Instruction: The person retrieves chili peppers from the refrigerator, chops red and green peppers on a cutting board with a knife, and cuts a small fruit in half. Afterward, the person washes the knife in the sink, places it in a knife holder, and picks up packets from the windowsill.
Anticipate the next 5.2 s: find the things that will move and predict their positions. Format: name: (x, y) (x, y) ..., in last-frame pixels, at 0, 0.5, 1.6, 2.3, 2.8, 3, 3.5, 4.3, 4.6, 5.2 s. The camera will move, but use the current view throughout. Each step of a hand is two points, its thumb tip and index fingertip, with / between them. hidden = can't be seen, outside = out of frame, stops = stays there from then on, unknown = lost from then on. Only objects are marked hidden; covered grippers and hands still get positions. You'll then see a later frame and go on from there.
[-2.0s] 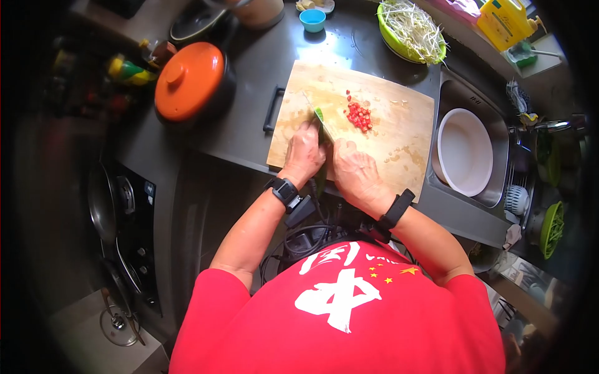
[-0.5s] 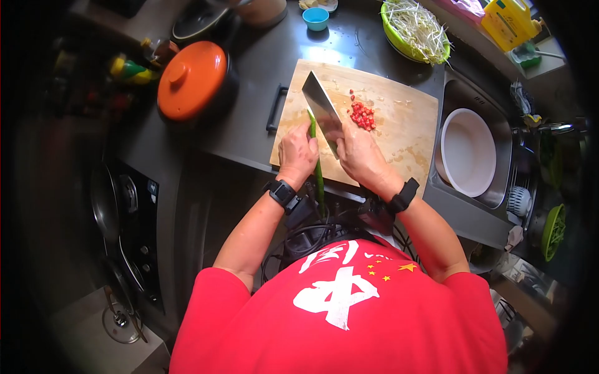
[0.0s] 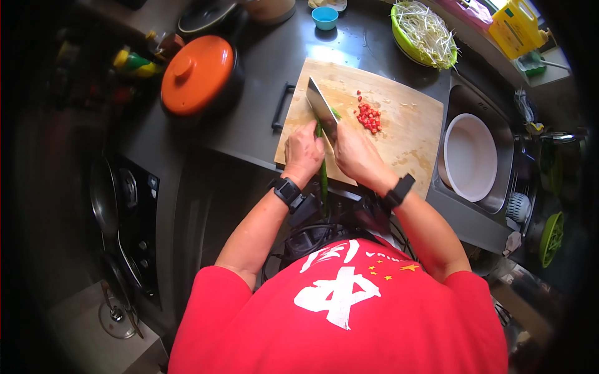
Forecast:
black-handled cleaver: (326, 116) (336, 122) (318, 102) (334, 128) (331, 129) (329, 130) (311, 110) (335, 129) stops
left hand: (318, 137)/(316, 121) (306, 137)/(307, 127) (319, 135)/(315, 123) (314, 136)/(310, 133) (316, 135)/(310, 131) (319, 136)/(313, 132) (316, 134)/(310, 131) (320, 136)/(314, 132) (319, 135)/(315, 132) (322, 145)/(315, 138)
right hand: (342, 140)/(340, 135) (350, 141)/(355, 141) (332, 131)/(334, 123) (347, 152)/(349, 144) (346, 154)/(349, 148) (344, 156)/(348, 152) (331, 135)/(333, 131) (350, 155)/(354, 150) (352, 161)/(355, 156) (350, 154)/(354, 150)

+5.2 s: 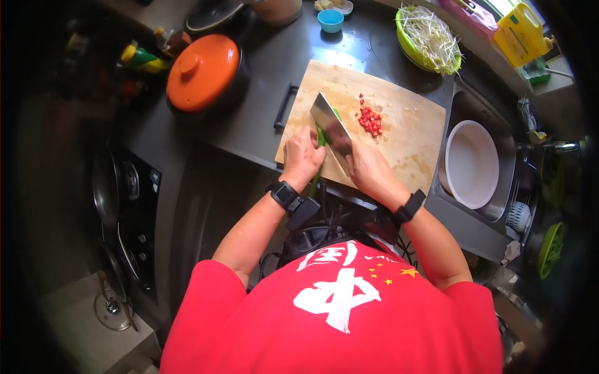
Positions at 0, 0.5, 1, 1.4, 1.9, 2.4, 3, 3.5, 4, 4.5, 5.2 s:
black-handled cleaver: (334, 129) (346, 128) (326, 131) (336, 137) (338, 141) (321, 124) (345, 140) (334, 135) (330, 129) (341, 140) (336, 131)
right hand: (350, 156)/(354, 152) (360, 154)/(366, 150) (345, 161)/(346, 155) (355, 161)/(357, 156) (352, 168)/(359, 165) (340, 154)/(340, 150) (360, 164)/(366, 160) (356, 165)/(358, 161) (351, 155)/(352, 152) (359, 165)/(365, 159) (353, 154)/(357, 148)

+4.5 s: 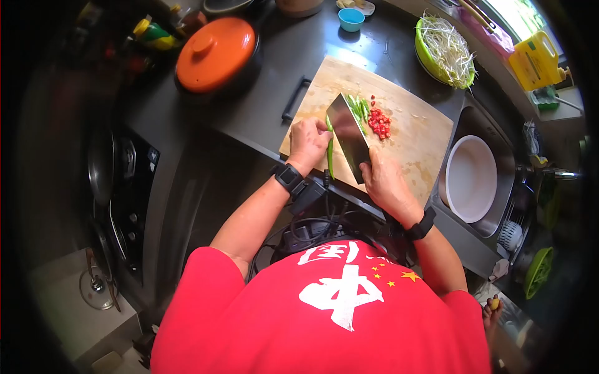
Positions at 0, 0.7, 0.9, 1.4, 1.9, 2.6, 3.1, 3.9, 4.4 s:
black-handled cleaver: (350, 138) (345, 129) (353, 133) (341, 133) (354, 133) (349, 143) (341, 142) (338, 142) (330, 144)
green chili pepper: (330, 151) (327, 155) (331, 147) (333, 155) (329, 147) (326, 139) (325, 141) (320, 140) (321, 147)
left hand: (330, 133)/(325, 130) (329, 139)/(320, 135) (327, 132)/(324, 130) (326, 133)/(323, 132) (331, 136)/(324, 127) (326, 139)/(323, 136) (327, 139)/(322, 134) (316, 135)/(316, 136) (316, 137)/(312, 133)
right hand: (366, 165)/(372, 161) (359, 154)/(364, 149) (366, 159)/(370, 152) (356, 160)/(361, 156) (365, 157)/(371, 152) (362, 168)/(370, 165) (357, 169)/(363, 163) (357, 168)/(365, 165) (351, 172)/(359, 167)

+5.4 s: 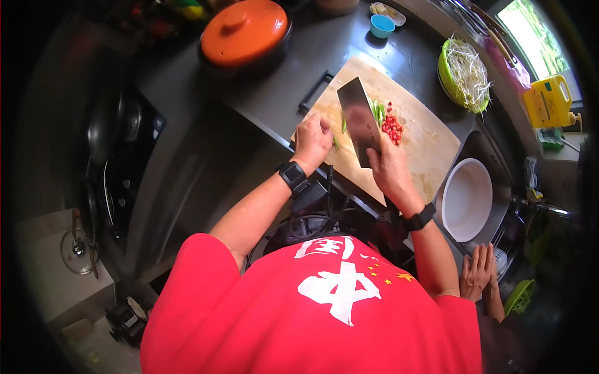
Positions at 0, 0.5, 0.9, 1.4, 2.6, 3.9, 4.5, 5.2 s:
black-handled cleaver: (361, 124) (363, 128) (419, 139) (439, 136) (426, 137) stops
left hand: (329, 131)/(326, 129) (315, 121)/(315, 115) (368, 133)/(368, 135) (399, 147)/(399, 150) (432, 173)/(422, 174) (225, 91)/(243, 102) (234, 108)/(251, 116) (245, 110)/(250, 118)
right hand: (370, 150)/(377, 146) (379, 150)/(388, 148) (421, 159)/(418, 155) (438, 170)/(441, 162) (436, 254)/(439, 252) (396, 186)/(396, 186) (424, 182)/(431, 178) (422, 181)/(432, 172)

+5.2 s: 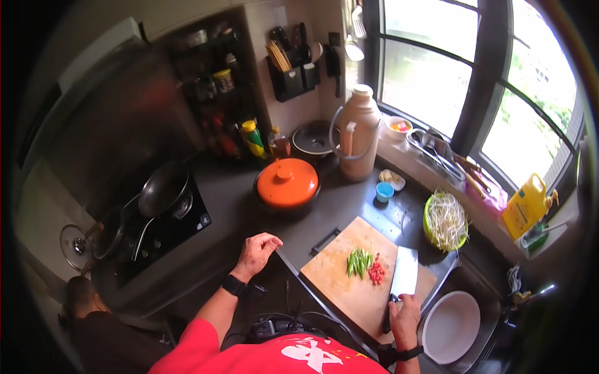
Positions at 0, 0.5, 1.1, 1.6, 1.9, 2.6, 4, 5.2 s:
wooden-handled knife: hidden hidden (290, 39) (290, 39) (290, 39) (295, 39) (270, 199) (388, 304)
left hand: (278, 238)/(279, 245) (220, 215)/(225, 221) (195, 208)/(201, 213) (193, 204)/(198, 210) (197, 204)/(202, 211) (196, 204)/(200, 210) (247, 208)/(258, 196) (360, 268)/(374, 257)
right hand: (391, 305)/(400, 298) (288, 191)/(292, 188) (281, 65)/(284, 69) (291, 53)/(293, 46) (270, 54)/(268, 54) (290, 47)/(296, 47) (282, 198)/(288, 198) (375, 326)/(381, 326)

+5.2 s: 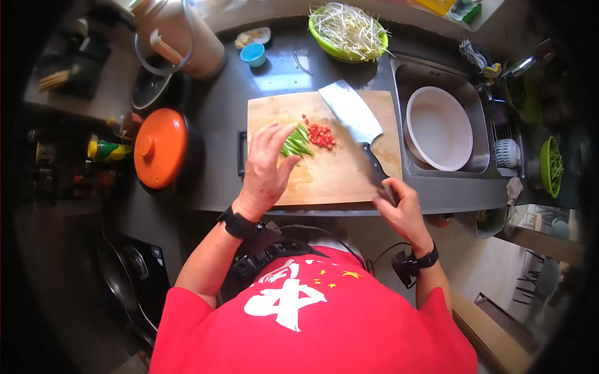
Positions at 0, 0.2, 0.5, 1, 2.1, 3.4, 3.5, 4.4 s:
black-handled cleaver: (354, 117) (354, 117) (354, 116) (327, 140) (337, 130) (325, 120) stops
wooden-handled knife: (367, 166) (386, 147) (358, 142) (323, 173) (325, 139) (317, 142) (337, 151) (388, 219)
chopped red chili pieces: (320, 135) (320, 135) (320, 135) (304, 133) (297, 136) stops
left hand: (297, 157)/(298, 133) (298, 155)/(298, 134) (279, 153)/(279, 138) (279, 165)/(280, 153) (273, 155)/(273, 140) (266, 160)/(270, 153) (266, 161)/(271, 154) (307, 192)/(318, 180)
right hand: (375, 199)/(380, 193) (383, 183)/(398, 176) (367, 175)/(375, 164) (335, 209)/(342, 190) (332, 189)/(340, 171) (321, 172)/(328, 170) (334, 177)/(340, 181) (379, 222)/(379, 223)

